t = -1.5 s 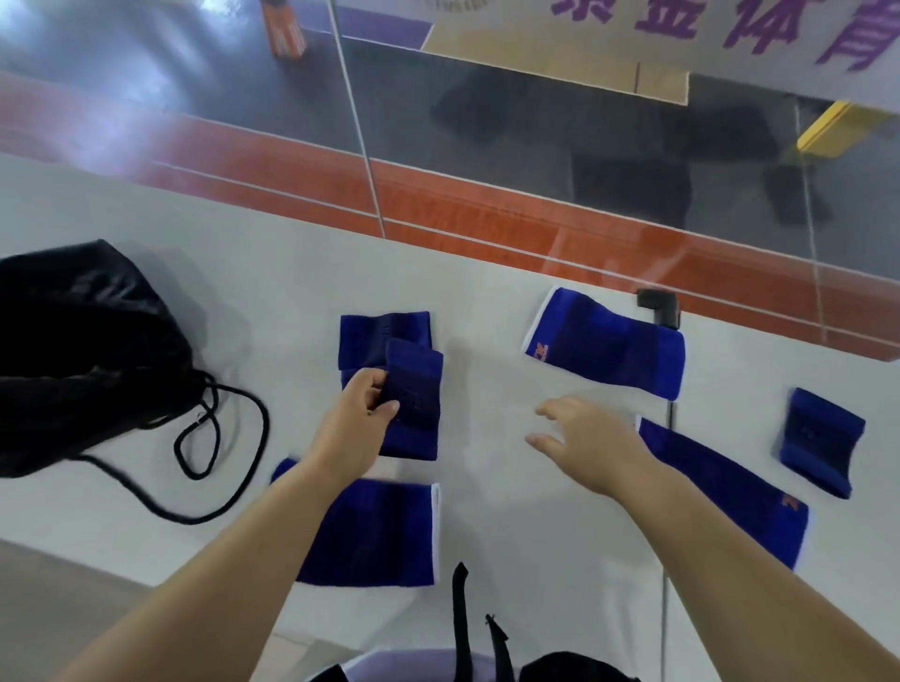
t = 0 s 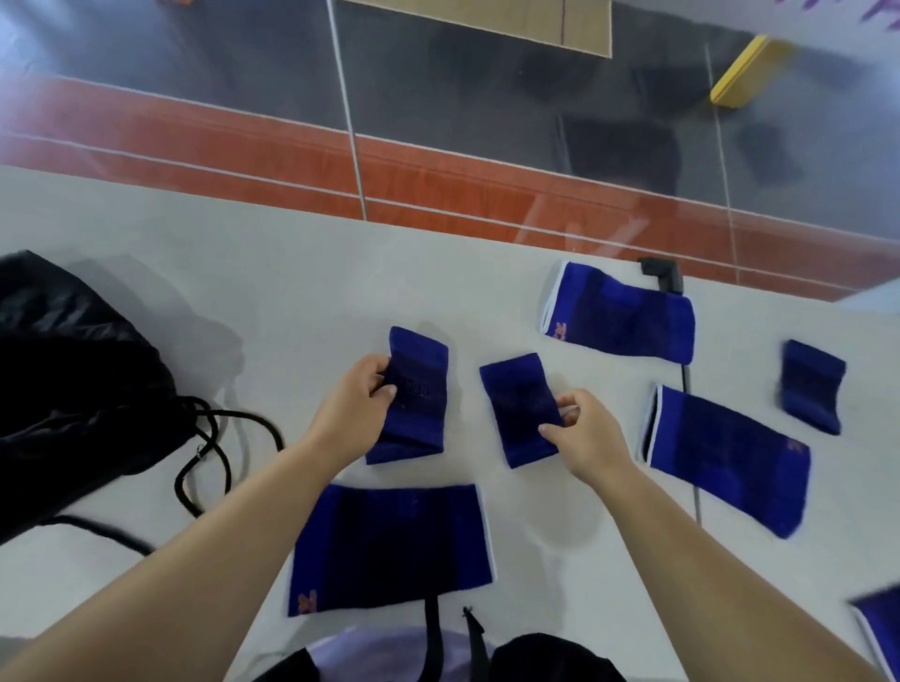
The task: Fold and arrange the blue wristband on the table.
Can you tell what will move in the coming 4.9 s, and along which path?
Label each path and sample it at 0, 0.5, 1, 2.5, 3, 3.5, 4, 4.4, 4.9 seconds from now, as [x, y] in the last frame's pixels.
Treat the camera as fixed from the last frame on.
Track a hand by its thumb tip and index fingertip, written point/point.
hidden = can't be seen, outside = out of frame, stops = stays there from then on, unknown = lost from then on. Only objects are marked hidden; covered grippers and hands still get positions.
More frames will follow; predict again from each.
small blue wristband: [416, 387] [484, 426] [539, 431] [534, 443] [529, 441] [536, 444] [563, 433] [590, 458] [573, 498]
small blue wristband: [520, 409] [587, 426] [643, 424] [601, 459] [543, 436] [539, 441] [565, 430] [592, 455] [573, 497]
left hand: [387, 382]/[403, 370] [468, 423]/[471, 400] [528, 433]/[531, 415] [518, 432]/[535, 438] [513, 415]/[533, 426] [526, 448]/[528, 425] [544, 435]/[530, 384] [584, 465]/[588, 442] [541, 465]/[533, 457]
right hand: [541, 425]/[550, 406] [615, 438]/[616, 427] [668, 450]/[688, 411] [617, 446]/[630, 460] [554, 428]/[559, 418] [552, 433]/[556, 422] [598, 433]/[611, 377] [620, 464]/[613, 441] [597, 492]/[599, 484]

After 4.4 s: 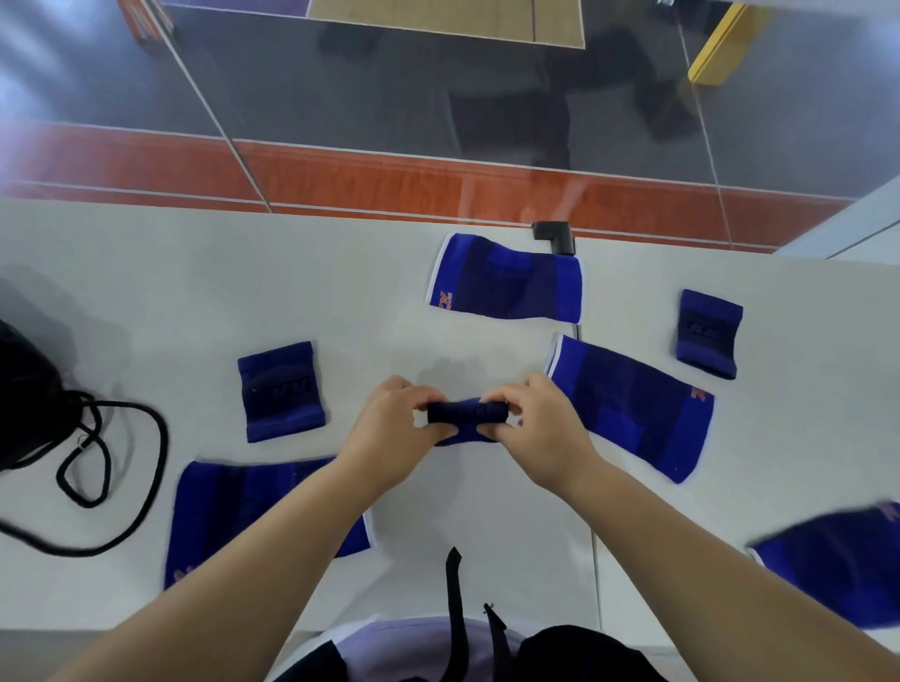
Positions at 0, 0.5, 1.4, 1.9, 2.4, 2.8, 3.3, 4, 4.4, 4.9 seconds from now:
small blue wristband: [465, 419] [462, 463] stops
small blue wristband: [467, 416] [462, 462] stops
small blue wristband: [281, 391] [281, 391] [293, 392] [388, 340] [579, 364] [605, 348] [587, 360] [580, 384] [580, 384] [617, 374]
small blue wristband: [709, 333] [709, 333] [709, 333] [709, 333] [709, 333] [706, 333] [711, 338] [585, 383] [583, 382] [616, 374]
left hand: [448, 424]/[454, 401] [408, 427]/[406, 422] [287, 402]/[247, 367] [367, 327]/[372, 317] [562, 357]/[579, 346] [591, 339]/[611, 328] [570, 347]/[591, 350] [561, 350]/[579, 374] [575, 377]/[583, 365] [596, 371]/[614, 348]
right hand: [483, 420]/[478, 399] [473, 453]/[480, 446] [396, 406]/[409, 384] [511, 403]/[518, 386] [711, 401]/[710, 393] [726, 341]/[744, 343] [735, 340]/[739, 339] [607, 390]/[604, 378] [596, 388]/[610, 367] [644, 381]/[631, 355]

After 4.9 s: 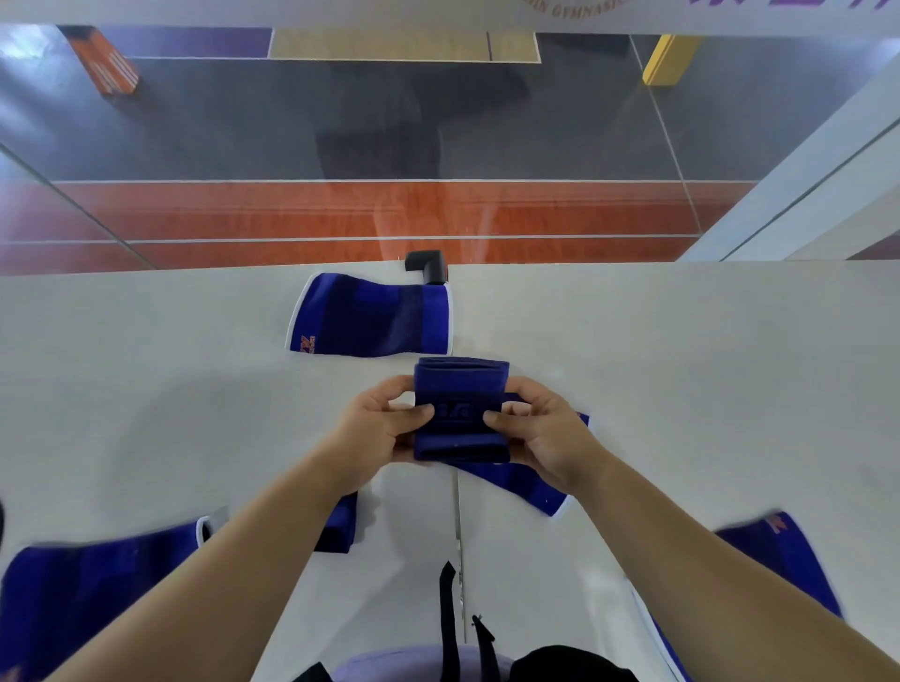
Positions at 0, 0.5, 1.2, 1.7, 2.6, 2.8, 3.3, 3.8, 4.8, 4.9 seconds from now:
small blue wristband: [333, 523] [333, 523] [327, 519] [318, 509] [265, 506] stops
small blue wristband: [333, 523] [333, 523] [327, 519] [318, 509] [265, 506] stops
small blue wristband: [461, 411] [462, 477] [416, 527] [405, 501] [350, 503] stops
small blue wristband: [461, 411] [462, 477] [416, 527] [405, 501] [350, 503] stops
large blue white-edged sleeve: [98, 593] [98, 593] [98, 593] [98, 593] [98, 593] [98, 593] [114, 592] [12, 541] [478, 514] [477, 513]
left hand: [431, 412]/[446, 387] [409, 456]/[440, 465] [322, 540]/[331, 507] [284, 586]/[309, 535] [176, 558]/[191, 532] [102, 591]/[107, 528] [117, 594]/[103, 530] [7, 519]/outside [465, 486]/[458, 477] [463, 492]/[456, 476]
right hand: [484, 417]/[472, 390] [505, 462]/[472, 465] [433, 524]/[422, 509] [418, 493]/[421, 493] [288, 511]/[300, 501] [239, 539]/[252, 525] [247, 540]/[265, 535] [259, 518]/[268, 514] [571, 455]/[591, 407] [556, 458]/[579, 408]

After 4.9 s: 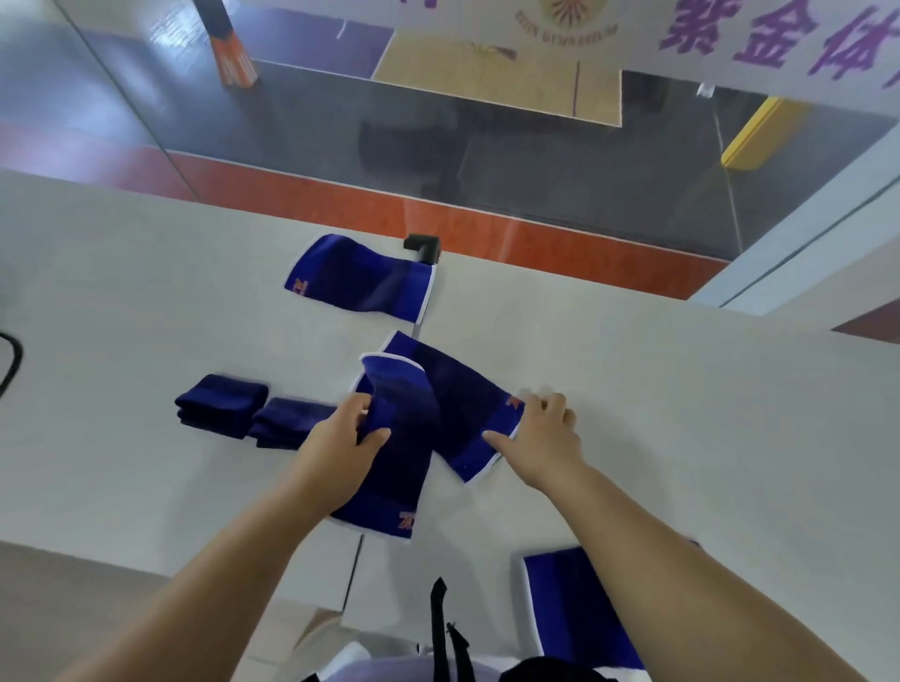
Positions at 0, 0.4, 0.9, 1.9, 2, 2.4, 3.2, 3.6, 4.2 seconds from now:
large blue white-edged sleeve: [390, 446] [423, 451] [453, 455] [453, 454] [454, 454] [443, 458] [454, 460] [459, 454] [484, 456]
large blue white-edged sleeve: [456, 404] [507, 418] [590, 406] [542, 463] [548, 457] [516, 426] [456, 458] [460, 453] [483, 454]
left hand: [384, 425]/[382, 411] [407, 428]/[407, 405] [422, 441]/[420, 409] [421, 449]/[415, 414] [421, 449]/[415, 417] [407, 423]/[427, 439] [422, 433]/[425, 447] [419, 413]/[417, 412] [456, 466]/[459, 417]
right hand: [486, 432]/[523, 397] [567, 439]/[576, 428] [665, 419]/[666, 414] [563, 448]/[572, 452] [584, 442]/[576, 432] [549, 415]/[536, 389] [484, 462]/[498, 436] [500, 454]/[517, 403] [514, 468]/[507, 427]

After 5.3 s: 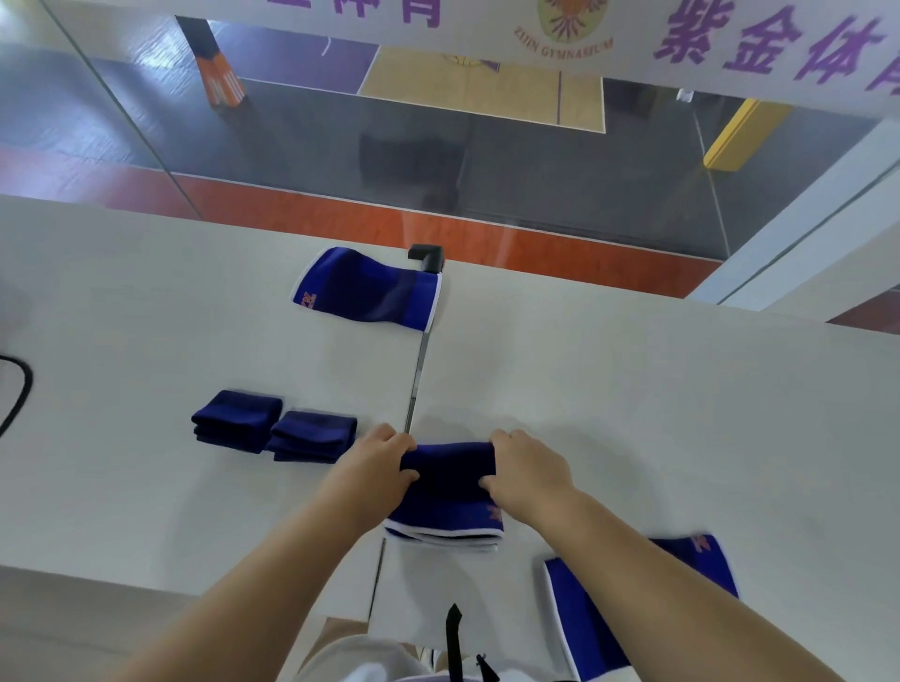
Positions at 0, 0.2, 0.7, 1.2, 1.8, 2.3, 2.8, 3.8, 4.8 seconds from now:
large blue white-edged sleeve: [367, 290] [367, 290] [367, 290] [379, 286] [524, 337] [680, 446] [607, 504] [606, 504] [625, 477]
large blue white-edged sleeve: [633, 607] [633, 607] [633, 607] [633, 607] [633, 607] [690, 559] [701, 549] [730, 535] [625, 477]
left hand: [418, 461]/[416, 437] [410, 420]/[407, 412] [324, 298]/[292, 296] [326, 283]/[321, 282] [519, 291]/[536, 277] [686, 378]/[693, 378] [591, 447]/[591, 418] [585, 456]/[581, 447] [604, 451]/[607, 437]
right hand: [483, 470]/[494, 453] [477, 445]/[485, 414] [429, 345]/[441, 321] [446, 358]/[464, 336] [629, 534]/[622, 479] [746, 551]/[730, 525] [747, 515]/[775, 495] [769, 517]/[770, 508] [667, 466]/[672, 459]

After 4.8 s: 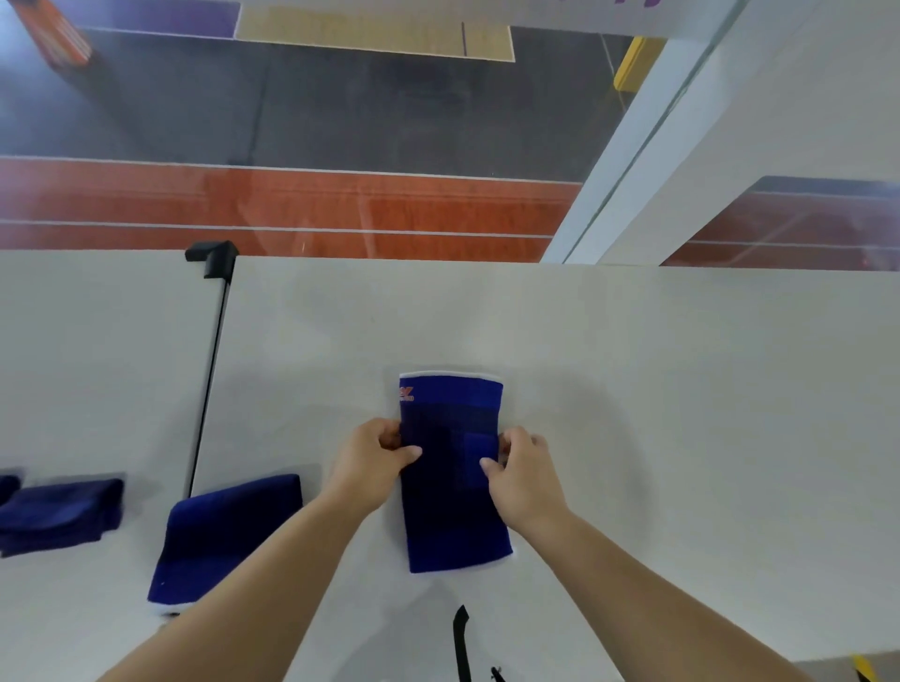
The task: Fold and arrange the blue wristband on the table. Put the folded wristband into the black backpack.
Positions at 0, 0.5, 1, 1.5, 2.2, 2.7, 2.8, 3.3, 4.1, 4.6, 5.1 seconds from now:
large blue white-edged sleeve: [225, 541] [225, 541] [225, 541] [225, 541] [241, 542] [253, 547] [246, 556] [259, 552] [240, 551] outside outside
large blue white-edged sleeve: [225, 541] [225, 541] [225, 541] [225, 541] [241, 542] [253, 547] [246, 556] [259, 552] [240, 551] outside outside
large blue white-edged sleeve: [451, 471] [453, 466] [476, 453] [491, 503] [385, 511] [211, 554] [218, 547] [238, 545] [210, 578] outside outside
large blue white-edged sleeve: [453, 471] [455, 468] [481, 460] [501, 514] [379, 529] [181, 573] [191, 563] [214, 558] [142, 638] outside outside
left hand: [417, 453]/[418, 438] [413, 453]/[406, 418] [444, 450]/[444, 397] [447, 471]/[453, 465] [214, 543]/[201, 522] [129, 574]/[162, 560] [133, 556]/[163, 544] [190, 563]/[180, 537] [64, 669]/[66, 621] outside outside
right hand: [485, 456]/[493, 446] [490, 455]/[504, 443] [500, 457]/[496, 402] [513, 478]/[509, 470] [412, 486]/[401, 480] [244, 531]/[232, 520] [247, 529]/[245, 519] [254, 544]/[276, 502] [231, 551]/[204, 536] outside outside

